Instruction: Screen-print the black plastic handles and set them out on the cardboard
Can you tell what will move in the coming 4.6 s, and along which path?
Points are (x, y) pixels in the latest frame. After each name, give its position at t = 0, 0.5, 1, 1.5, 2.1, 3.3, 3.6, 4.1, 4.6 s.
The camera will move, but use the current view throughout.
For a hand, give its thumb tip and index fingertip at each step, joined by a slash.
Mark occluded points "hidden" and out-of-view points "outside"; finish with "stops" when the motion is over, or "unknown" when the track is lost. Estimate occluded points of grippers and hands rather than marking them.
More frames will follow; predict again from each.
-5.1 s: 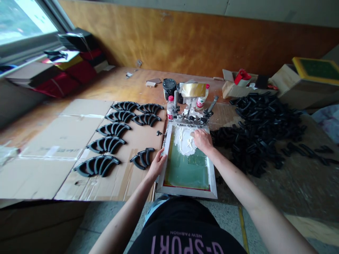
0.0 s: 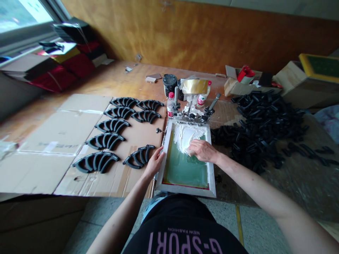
screen-printing frame with green mesh: (188, 157) (189, 158) (209, 125) (210, 129) (210, 129) (189, 159) (187, 159) (188, 158) (193, 158)
small wooden squeegee: (189, 149) (191, 134) (195, 109) (195, 109) (195, 109) (194, 123) (189, 135) (188, 146) (195, 113)
black plastic handle: hidden hidden (190, 144) (149, 166) (124, 168) stops
left hand: (165, 153)/(164, 147) (165, 152)/(163, 146) (159, 119)/(164, 117) (151, 164)/(158, 168) (132, 166)/(132, 177) (165, 155)/(162, 147) (165, 155)/(164, 149) (165, 154)/(164, 149) (161, 144)/(164, 142)
right hand: (192, 150)/(190, 151) (189, 138)/(187, 133) (203, 142)/(202, 136) (200, 162)/(197, 159) (211, 146)/(211, 146) (200, 128)/(201, 118) (192, 138)/(190, 138) (192, 147)/(188, 148) (205, 120)/(205, 111)

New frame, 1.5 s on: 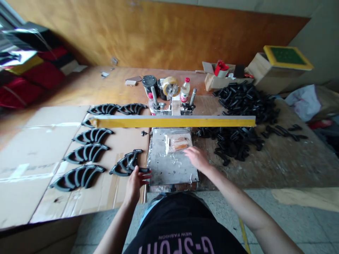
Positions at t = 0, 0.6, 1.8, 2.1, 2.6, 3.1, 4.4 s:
screen-printing frame with green mesh: (174, 121) (174, 121) (175, 155) (174, 155) (175, 155) (177, 153) (156, 115)
small wooden squeegee: (176, 107) (176, 107) (177, 120) (175, 133) (174, 143) (180, 109) (180, 109)
black plastic handle: (138, 170) (112, 177) stops
black plastic handle: hidden (190, 141) hidden hidden hidden hidden (107, 197)
left hand: (139, 167)/(148, 170) (120, 173)/(121, 184) (151, 156)/(149, 148) (152, 156)/(151, 150) (151, 155)/(151, 151) (142, 145)/(147, 143) (115, 192)/(121, 202)
right hand: (188, 156)/(185, 155) (196, 139)/(197, 140) (183, 124)/(183, 114) (177, 135)/(176, 135) (178, 143)/(175, 145) (187, 115)/(185, 106) (130, 164)/(133, 158)

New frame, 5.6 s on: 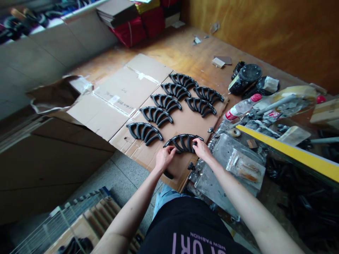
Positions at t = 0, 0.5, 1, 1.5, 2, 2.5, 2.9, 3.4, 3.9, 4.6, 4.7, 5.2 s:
screen-printing frame with green mesh: (294, 154) (294, 154) (294, 154) (294, 154) (294, 154) (294, 154) (294, 154) (294, 154) (294, 154) (294, 154) (294, 154) (328, 207)
black plastic handle: (197, 142) (206, 129) (201, 123) stops
black plastic handle: (190, 143) (200, 128) (195, 120) stops
black plastic handle: (183, 143) (194, 126) (191, 117) stops
black plastic handle: (177, 144) (188, 126) (185, 115) stops
black plastic handle: (170, 145) (182, 124) (180, 114) stops
black plastic handle: (168, 174) (168, 174) (168, 174) (168, 174) (168, 174) (168, 174) (168, 174) (168, 174) (164, 166) hidden hidden hidden
black plastic handle: hidden hidden hidden hidden hidden hidden hidden hidden (305, 211) (248, 169) hidden hidden
heap of black plastic handles: (307, 201) (307, 201) (307, 201) (307, 201) (304, 202) (301, 200) (311, 210) (323, 219) stops
left hand: (175, 149)/(174, 148) (186, 129)/(184, 127) (187, 126)/(183, 122) (235, 168)/(226, 163) (315, 180)/(303, 172) (306, 186)/(288, 175) (312, 207)/(292, 189) (310, 217)/(300, 203) (173, 172)/(171, 169) (201, 153)/(198, 144) (223, 149)/(219, 139) (291, 158)/(268, 157)
right hand: (194, 146)/(193, 141) (198, 136)/(203, 130) (197, 133)/(201, 126) (323, 205)/(312, 196) outside outside outside unknown

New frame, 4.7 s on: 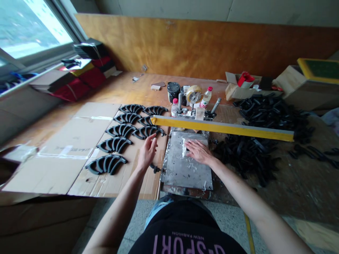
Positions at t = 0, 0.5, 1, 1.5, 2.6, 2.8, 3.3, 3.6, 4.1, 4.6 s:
screen-printing frame with green mesh: (212, 128) (204, 140) (194, 160) (192, 160) (206, 142) (210, 127) (210, 127) (210, 127) (211, 127) (207, 146)
small wooden squeegee: (200, 114) (200, 114) (198, 125) (194, 138) (204, 115) stops
black plastic handle: hidden hidden hidden hidden hidden (193, 146) (140, 162) hidden hidden hidden
black plastic handle: hidden hidden hidden hidden hidden hidden hidden (228, 147) (192, 146) hidden
left hand: (155, 140)/(156, 136) (164, 125)/(171, 130) (171, 156)/(171, 150) (171, 157)/(170, 150) (165, 130)/(170, 130) (173, 132)/(175, 131) (144, 161)/(147, 170) unknown

